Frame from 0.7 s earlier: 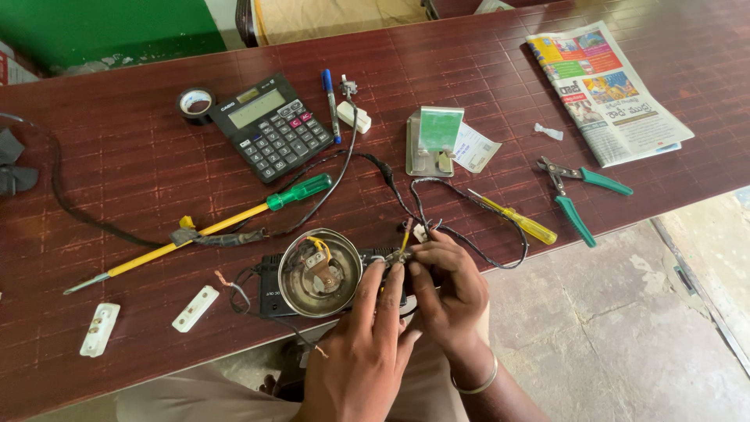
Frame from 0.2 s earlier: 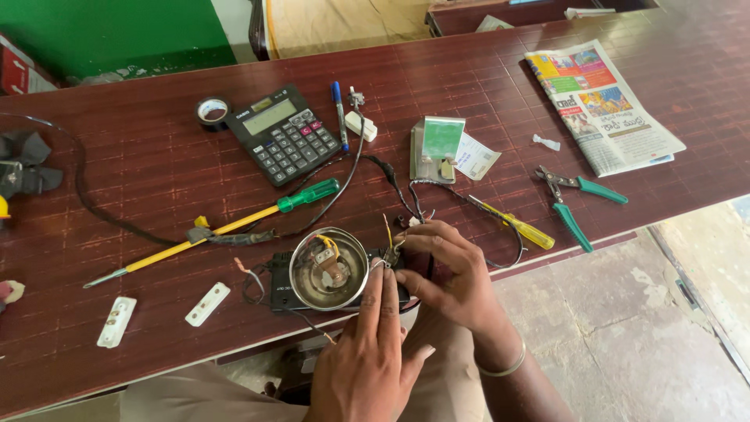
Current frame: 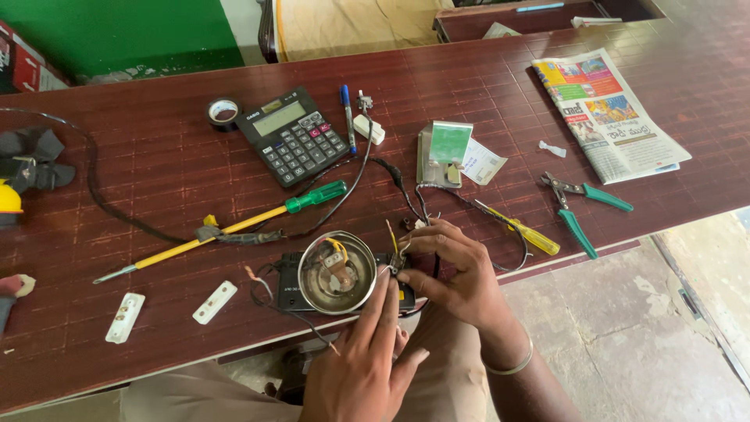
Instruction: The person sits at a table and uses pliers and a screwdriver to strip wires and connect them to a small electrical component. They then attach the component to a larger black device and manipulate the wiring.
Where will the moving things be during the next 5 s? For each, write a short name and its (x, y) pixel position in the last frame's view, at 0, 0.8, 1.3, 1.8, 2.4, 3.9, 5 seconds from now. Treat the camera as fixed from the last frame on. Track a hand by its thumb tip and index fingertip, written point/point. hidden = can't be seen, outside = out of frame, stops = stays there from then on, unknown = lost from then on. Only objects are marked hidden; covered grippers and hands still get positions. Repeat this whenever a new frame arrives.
small metal electrical component with yellow wire: (397, 259) (401, 256) (373, 217) (323, 236) (329, 244) (319, 244) (354, 245)
black device with round steel bowl: (346, 282) (346, 282) (346, 282) (332, 297) (339, 293) stops
left hand: (421, 357)/(390, 283) (288, 349)/(272, 330) (331, 324)/(258, 251) (324, 325)/(274, 252) (332, 323)/(299, 257) (335, 329)/(312, 249) (334, 325)/(312, 257)
right hand: (402, 278)/(407, 245) (400, 276)/(408, 247) (372, 236)/(376, 207) (324, 246)/(331, 235) (332, 235)/(333, 233) (331, 247)/(322, 232) (372, 246)/(367, 234)

